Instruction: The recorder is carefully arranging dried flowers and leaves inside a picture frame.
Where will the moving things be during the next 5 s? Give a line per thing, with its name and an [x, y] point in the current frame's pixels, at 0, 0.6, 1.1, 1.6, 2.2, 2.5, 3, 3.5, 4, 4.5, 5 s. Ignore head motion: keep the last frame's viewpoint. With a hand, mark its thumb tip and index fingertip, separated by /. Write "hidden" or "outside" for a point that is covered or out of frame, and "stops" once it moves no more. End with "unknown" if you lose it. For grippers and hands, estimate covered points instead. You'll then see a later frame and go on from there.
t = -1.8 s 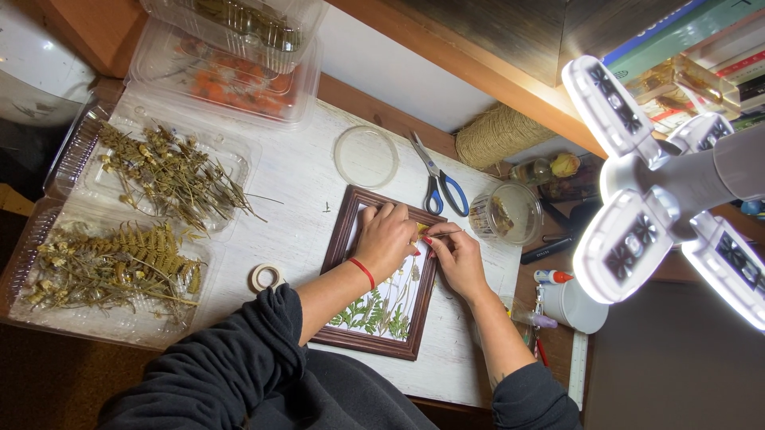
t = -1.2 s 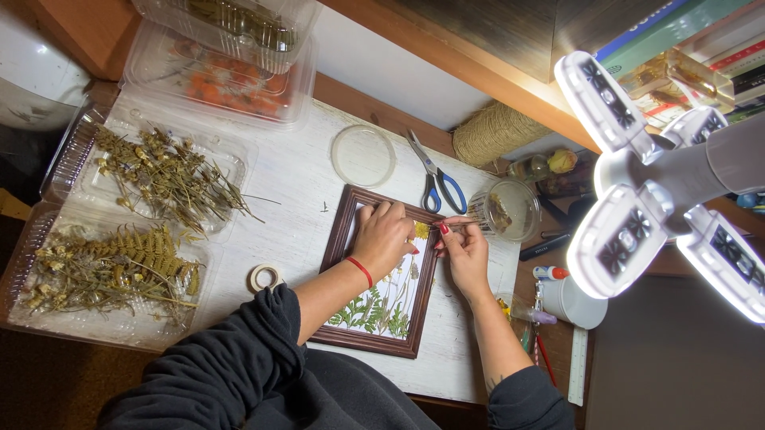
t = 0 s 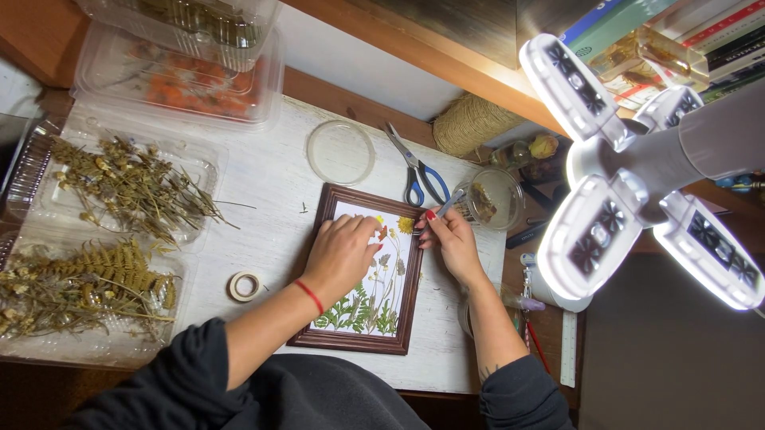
metal tweezers: [443, 208] [425, 213] [427, 215] [425, 215] [430, 222] [429, 221] [428, 223] [437, 226] [444, 229] [448, 231] [453, 235]
left hand: [380, 248]/[376, 231] [372, 272]/[381, 255] [375, 273]/[382, 256] [376, 274]/[383, 259] [376, 272]/[382, 255] [390, 277]/[384, 254] [394, 284]/[388, 248] [395, 293]/[388, 248] [395, 303]/[390, 243] [400, 299]/[391, 242] [400, 283]/[396, 236]
right hand: [433, 216]/[424, 217] [416, 221]/[416, 216] [414, 224]/[417, 222] [413, 223]/[416, 222] [419, 225]/[422, 226] [418, 225]/[421, 226] [417, 227]/[420, 228] [426, 228]/[427, 226] [436, 229]/[438, 225] [441, 231]/[442, 228] [444, 234]/[446, 230]

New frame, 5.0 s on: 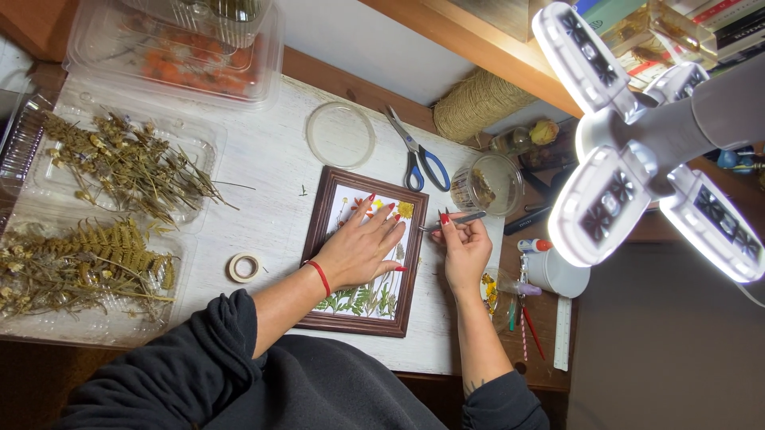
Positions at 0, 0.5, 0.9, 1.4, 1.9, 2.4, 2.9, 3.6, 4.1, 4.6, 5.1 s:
metal tweezers: [455, 221] [448, 221] [438, 212] hidden hidden hidden hidden [445, 309] [445, 317] [439, 314] [447, 313]
left hand: [402, 268]/[399, 221] [378, 230]/[377, 202] [323, 273]/[324, 242] [312, 290]/[299, 247] [308, 294]/[298, 249] [307, 296]/[299, 254] [308, 294]/[299, 253] [362, 323]/[377, 313] [386, 317]/[391, 313] [391, 298]/[397, 295] [322, 275]/[321, 267]
right hand: [447, 220]/[449, 217] [449, 219]/[444, 218] [434, 215]/[431, 231] [407, 225]/[409, 225] [401, 226]/[405, 227] [412, 235]/[401, 225] [415, 232]/[410, 236] [444, 303]/[440, 304] [437, 314]/[437, 310] [430, 314]/[429, 308] [433, 320]/[441, 311]

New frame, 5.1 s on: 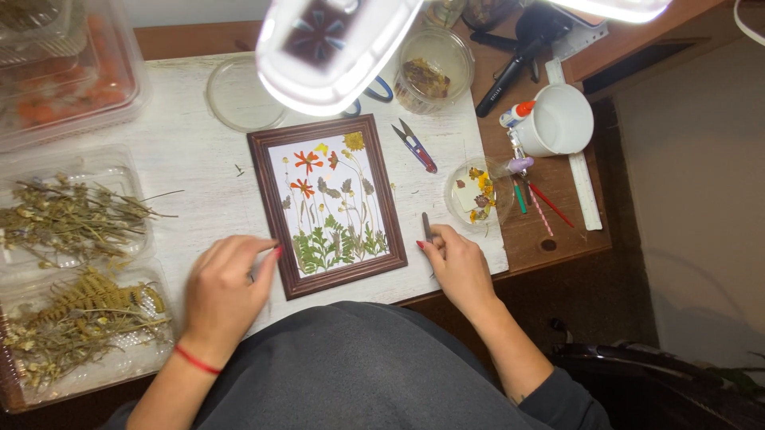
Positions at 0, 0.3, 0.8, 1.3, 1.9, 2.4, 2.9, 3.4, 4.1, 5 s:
metal tweezers: [428, 233] [424, 241] [422, 246] [425, 260] [425, 260] [425, 260] [425, 260] [425, 260] [425, 260] [414, 246]
small roll of tape: [256, 270] [220, 266] [223, 265] [252, 270] [346, 323] [349, 335] [346, 342] [346, 334] [343, 322] [248, 269]
left hand: [275, 256]/[272, 249] [241, 291]/[223, 278] [239, 287]/[212, 267] [261, 287]/[248, 261] [342, 362]/[348, 329] [350, 376]/[348, 340] [347, 379]/[350, 341] [345, 372]/[344, 323] [346, 363]/[339, 326] [251, 297]/[247, 277]
right hand: [423, 244]/[430, 231] [420, 251]/[430, 235] [421, 254]/[434, 235] [418, 281]/[422, 268] [374, 325]/[365, 316] [369, 352]/[364, 342] [368, 363]/[359, 347] [369, 349]/[356, 332] [359, 345]/[357, 317] [420, 252]/[431, 248]

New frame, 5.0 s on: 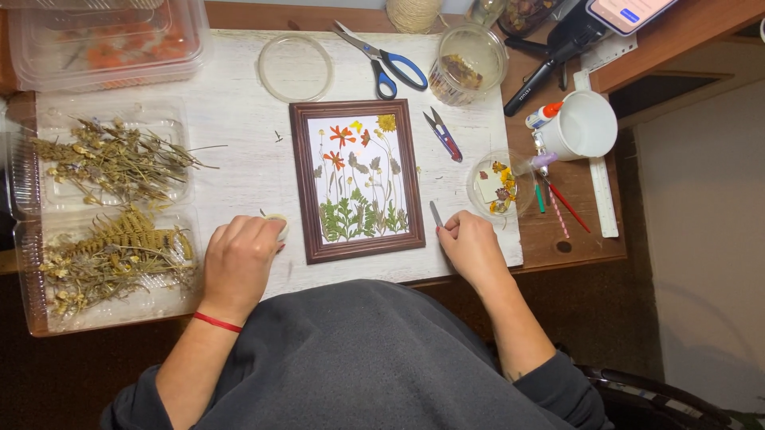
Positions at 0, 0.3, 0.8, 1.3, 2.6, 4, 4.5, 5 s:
metal tweezers: [438, 219] [439, 214] [413, 178] [385, 193] [410, 187] [425, 173] [435, 177] [427, 180]
left hand: [282, 244]/[281, 224] [282, 248]/[281, 226] [284, 251]/[278, 229] [283, 251]/[278, 229] [280, 255]/[273, 231] [352, 251]/[352, 236] [375, 237]/[375, 226] [380, 245]/[382, 232]
right hand: [440, 228]/[451, 227] [443, 227]/[451, 227] [420, 188]/[417, 179] [398, 200]/[394, 190] [408, 187]/[407, 180] [422, 185]/[425, 178] [433, 187]/[439, 179] [426, 187]/[431, 180]

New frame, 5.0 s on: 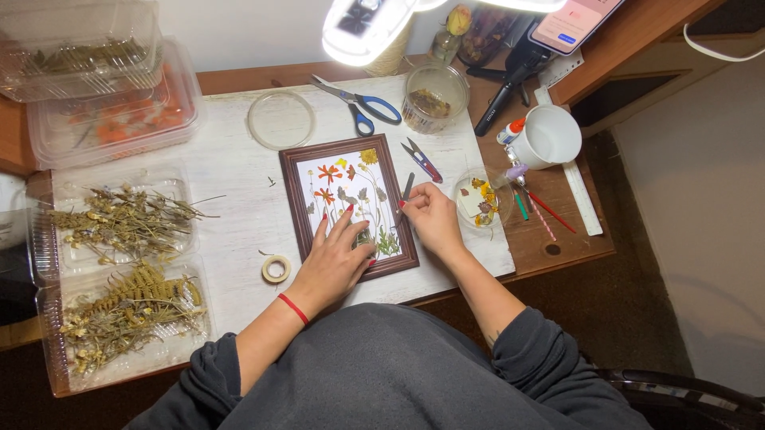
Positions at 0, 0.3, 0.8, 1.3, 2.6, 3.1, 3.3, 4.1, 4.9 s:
left hand: [370, 263]/[371, 251] [369, 264]/[370, 250] [374, 264]/[374, 251] [376, 262]/[372, 246] [384, 244]/[377, 241] [381, 244]/[375, 241] [380, 244]/[376, 241] [388, 245]/[377, 236] [393, 243]/[399, 238]

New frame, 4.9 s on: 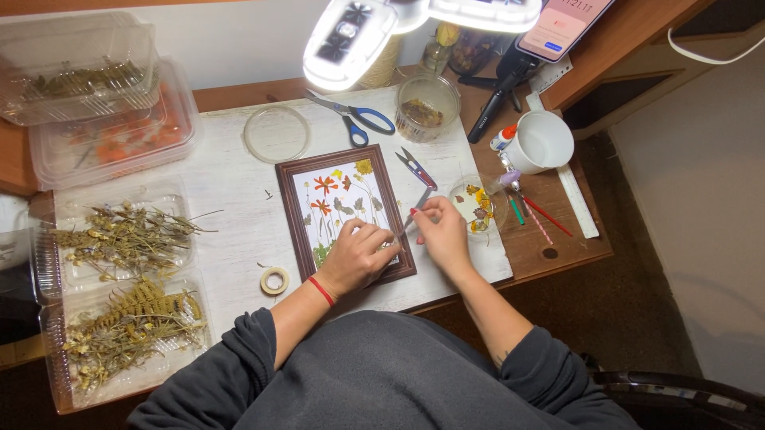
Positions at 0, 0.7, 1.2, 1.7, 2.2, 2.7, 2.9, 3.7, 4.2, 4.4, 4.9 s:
metal tweezers: [415, 210] [410, 206] [408, 210] [407, 214] [407, 213] [442, 182] [437, 162] [425, 164] [430, 215] [427, 214] [422, 217]
red and blue thread snips: [417, 170] [417, 170] [417, 170] [417, 170] [417, 170] [417, 170] [417, 170] [411, 170] [414, 226] [409, 225] [404, 227]
left hand: [391, 251]/[397, 245] [374, 252]/[374, 248] [374, 251]/[373, 247] [383, 254]/[387, 242] [386, 251]/[390, 245] [388, 251]/[391, 243] stops
right hand: [415, 212]/[420, 212] [409, 205]/[417, 204] [408, 209]/[415, 207] [409, 208]/[415, 209] [409, 209]/[415, 209] [440, 173]/[440, 175] [437, 166]/[441, 167] [427, 186]/[436, 173] [439, 227]/[440, 214] [433, 227]/[431, 213] [423, 229]/[426, 216]

